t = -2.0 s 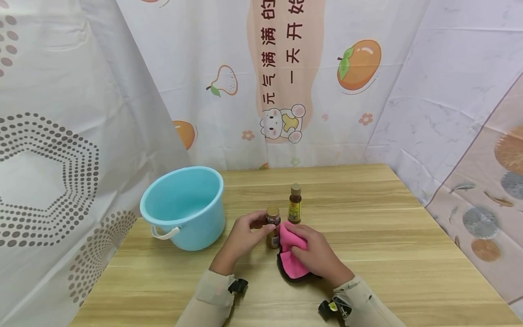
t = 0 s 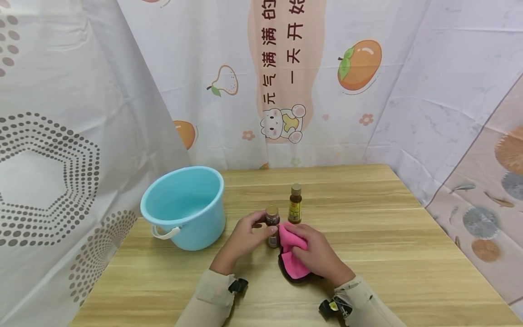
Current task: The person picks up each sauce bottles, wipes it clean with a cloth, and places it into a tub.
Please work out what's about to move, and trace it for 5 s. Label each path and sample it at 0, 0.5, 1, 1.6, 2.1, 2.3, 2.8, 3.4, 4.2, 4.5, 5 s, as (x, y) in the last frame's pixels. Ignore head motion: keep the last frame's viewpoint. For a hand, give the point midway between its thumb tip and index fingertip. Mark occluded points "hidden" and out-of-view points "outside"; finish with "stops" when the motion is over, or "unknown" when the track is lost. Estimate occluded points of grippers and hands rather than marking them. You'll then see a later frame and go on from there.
brown sauce bottle with gold cap: (272, 229) (272, 229) (272, 228) (246, 195) (209, 157) (202, 156) (198, 168) (197, 185) (197, 195) stops
left hand: (273, 221) (271, 218) (272, 213) (245, 177) (203, 134) (197, 134) (192, 149) (191, 172) (190, 185) (190, 188) (189, 190)

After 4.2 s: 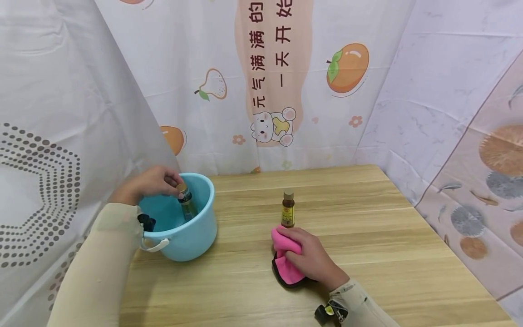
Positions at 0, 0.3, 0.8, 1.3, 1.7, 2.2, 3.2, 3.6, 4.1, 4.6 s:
small sauce bottle with yellow label: (288, 209) (288, 209) (288, 209) (288, 209) (288, 209) (288, 209) (289, 209) (287, 212) (283, 227) (282, 231)
pink cloth with black edge: (286, 257) (286, 257) (286, 257) (287, 258) (288, 256) (298, 248) (311, 231) (311, 231) (306, 235) (298, 239)
left hand: (179, 192) (179, 196) (178, 198) (178, 195) (186, 184) (235, 179) (293, 192) (291, 197) (286, 210) (286, 216)
right hand: (280, 243) (279, 243) (279, 243) (280, 243) (282, 241) (293, 233) (313, 215) (313, 216) (308, 220) (293, 225)

